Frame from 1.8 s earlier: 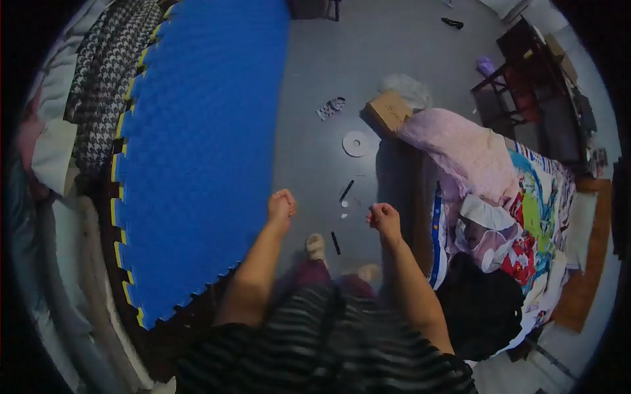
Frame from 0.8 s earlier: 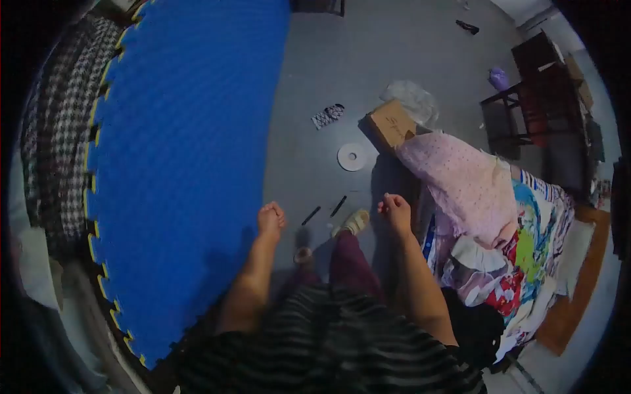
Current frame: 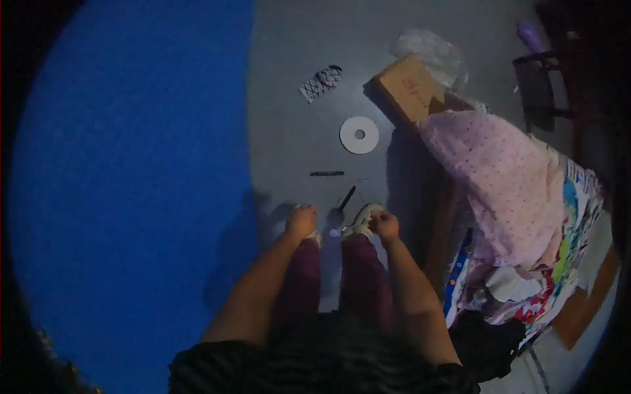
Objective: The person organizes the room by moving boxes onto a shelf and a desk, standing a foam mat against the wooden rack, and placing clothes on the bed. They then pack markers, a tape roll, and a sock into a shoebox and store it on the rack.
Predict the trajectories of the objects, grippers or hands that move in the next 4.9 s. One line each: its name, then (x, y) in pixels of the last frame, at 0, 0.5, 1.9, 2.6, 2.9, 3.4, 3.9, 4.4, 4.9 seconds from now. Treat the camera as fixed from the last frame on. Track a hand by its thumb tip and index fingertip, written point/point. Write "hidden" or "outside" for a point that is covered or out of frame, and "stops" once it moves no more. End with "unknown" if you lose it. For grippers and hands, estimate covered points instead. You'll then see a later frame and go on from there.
black marker with red tip: (326, 173) (326, 173) (348, 164) (340, 190) (338, 191) (333, 173) (336, 174) (333, 170) (329, 168)
black marker with red tip: (347, 198) (351, 193) (353, 199) (355, 198) (353, 198) (347, 196) (350, 188) (341, 182) (335, 180)
left hand: (312, 217)/(315, 214) (325, 162)/(328, 153) (339, 168)/(340, 164) (336, 199)/(335, 197) (333, 199)/(333, 196) (332, 185)/(331, 184) (340, 182)/(340, 182) (337, 179)/(339, 177) (333, 173)/(337, 171)
right hand: (372, 213)/(372, 216) (348, 196)/(351, 198) (354, 200)/(358, 199) (350, 197)/(354, 196) (345, 197)/(351, 197) (345, 198)/(349, 198) (342, 187)/(343, 188) (336, 187)/(342, 179) (345, 190)/(348, 188)

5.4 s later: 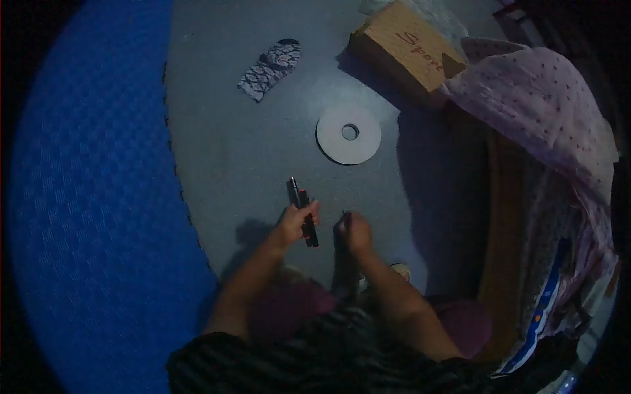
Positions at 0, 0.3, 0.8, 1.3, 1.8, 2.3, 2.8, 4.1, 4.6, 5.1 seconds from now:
black marker with red tip: (298, 203) (286, 194) (262, 190) (202, 145) (146, 114) (184, 82) (225, 98) (192, 125) (243, 101) (239, 99)
black marker with red tip: (310, 219) (302, 208) (282, 209) (238, 191) (204, 169) (221, 137) (257, 148) (234, 165) hidden hidden
white tape roll: (349, 134) (349, 134) (349, 133) (267, 121) (233, 82) (249, 68) (281, 90) (243, 103) (283, 105) (283, 110)
brown cardboard Sport shoebox: (406, 52) (406, 52) (406, 52) (406, 52) (406, 52) (407, 54) (408, 46) (312, 73) (309, 105) (316, 111)
left hand: (315, 202)/(315, 206) (302, 191)/(306, 196) (279, 183)/(279, 193) (244, 140)/(244, 147) (201, 102)/(207, 111) (223, 78)/(228, 88) (259, 100)/(260, 106) (223, 118)/(228, 121) (271, 107)/(272, 118) (271, 113)/(249, 96)
right hand: (344, 221)/(349, 219) (311, 200)/(315, 200) (344, 160)/(341, 135) (264, 184)/(250, 128) (384, 81)/(401, 42) (424, 80)/(427, 71) (398, 80)/(405, 47) outside (409, 49)/(405, 33) (415, 61)/(412, 50)

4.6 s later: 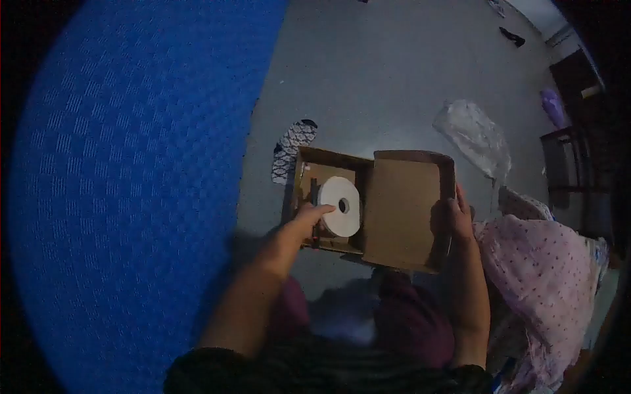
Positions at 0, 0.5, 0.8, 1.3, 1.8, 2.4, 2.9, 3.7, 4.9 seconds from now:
black and white patterned sock: (291, 148) (291, 148) (291, 148) (294, 142) (286, 187) (328, 219) hidden hidden hidden
brown cardboard Sport shoebox: (357, 205) (359, 208) (356, 207) (353, 208) (352, 206) (356, 206) (342, 203) (357, 173) hidden
left hand: (333, 208)/(328, 214) (327, 205)/(314, 183) (303, 179)/(309, 158) (290, 171)/(284, 157) (281, 181)/(276, 173) (305, 190)/(296, 185) (305, 204)/(307, 194) (340, 199)/(340, 195) unknown
right hand: (450, 200)/(452, 182) (450, 204)/(452, 191) (450, 202)/(459, 184) (438, 208)/(449, 190) (425, 212)/(437, 189) (452, 218)/(438, 209) (367, 245)/(371, 216) (417, 212)/(417, 186) unknown

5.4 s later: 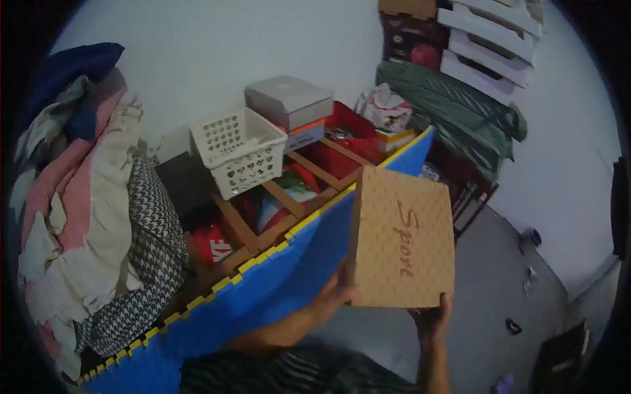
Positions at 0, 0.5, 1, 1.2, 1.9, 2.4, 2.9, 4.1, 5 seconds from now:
brown cardboard Sport shoebox: (402, 239) (354, 121) (315, 119) (281, 117) (177, 145) (176, 139) (183, 149) (183, 146) (179, 158)
white plastic basket: (240, 151) (240, 151) (235, 148) (223, 147) (243, 134) (248, 132) (250, 131) (254, 133) (247, 140)
left hand: (357, 288)/(353, 253) (344, 184)/(324, 166) (217, 171)/(203, 173) (208, 153)/(201, 150) (201, 161)/(204, 137) (207, 159)/(219, 140) (207, 176)/(210, 143) (202, 171)/(204, 129) (203, 182)/(196, 153)
right hand: (449, 292)/(437, 278) (416, 136)/(395, 140) (381, 123)/(358, 132) (344, 114)/(323, 127) (229, 161)/(227, 137) (257, 149)/(253, 143) (269, 146)/(263, 141) (276, 140)/(274, 135) (262, 144)/(256, 140)

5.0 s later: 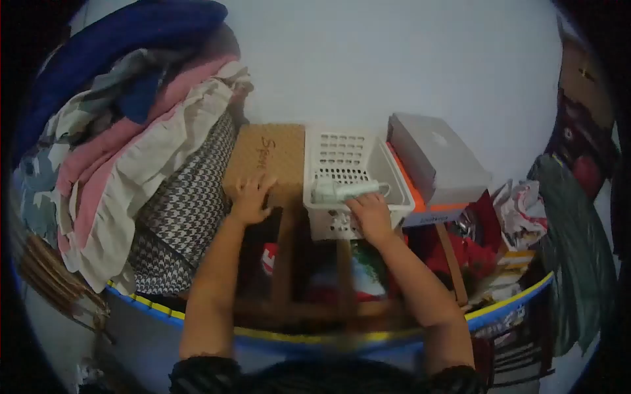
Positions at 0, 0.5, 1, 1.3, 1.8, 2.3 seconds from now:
left hand: (270, 210)/(275, 175) (277, 261)/(289, 230) (298, 345)/(314, 317) (315, 354)/(321, 320) (301, 392)/(302, 375) outside
right hand: (355, 211)/(349, 202) (360, 263)/(362, 250) (364, 347)/(358, 323) (368, 354)/(359, 332) outside outside

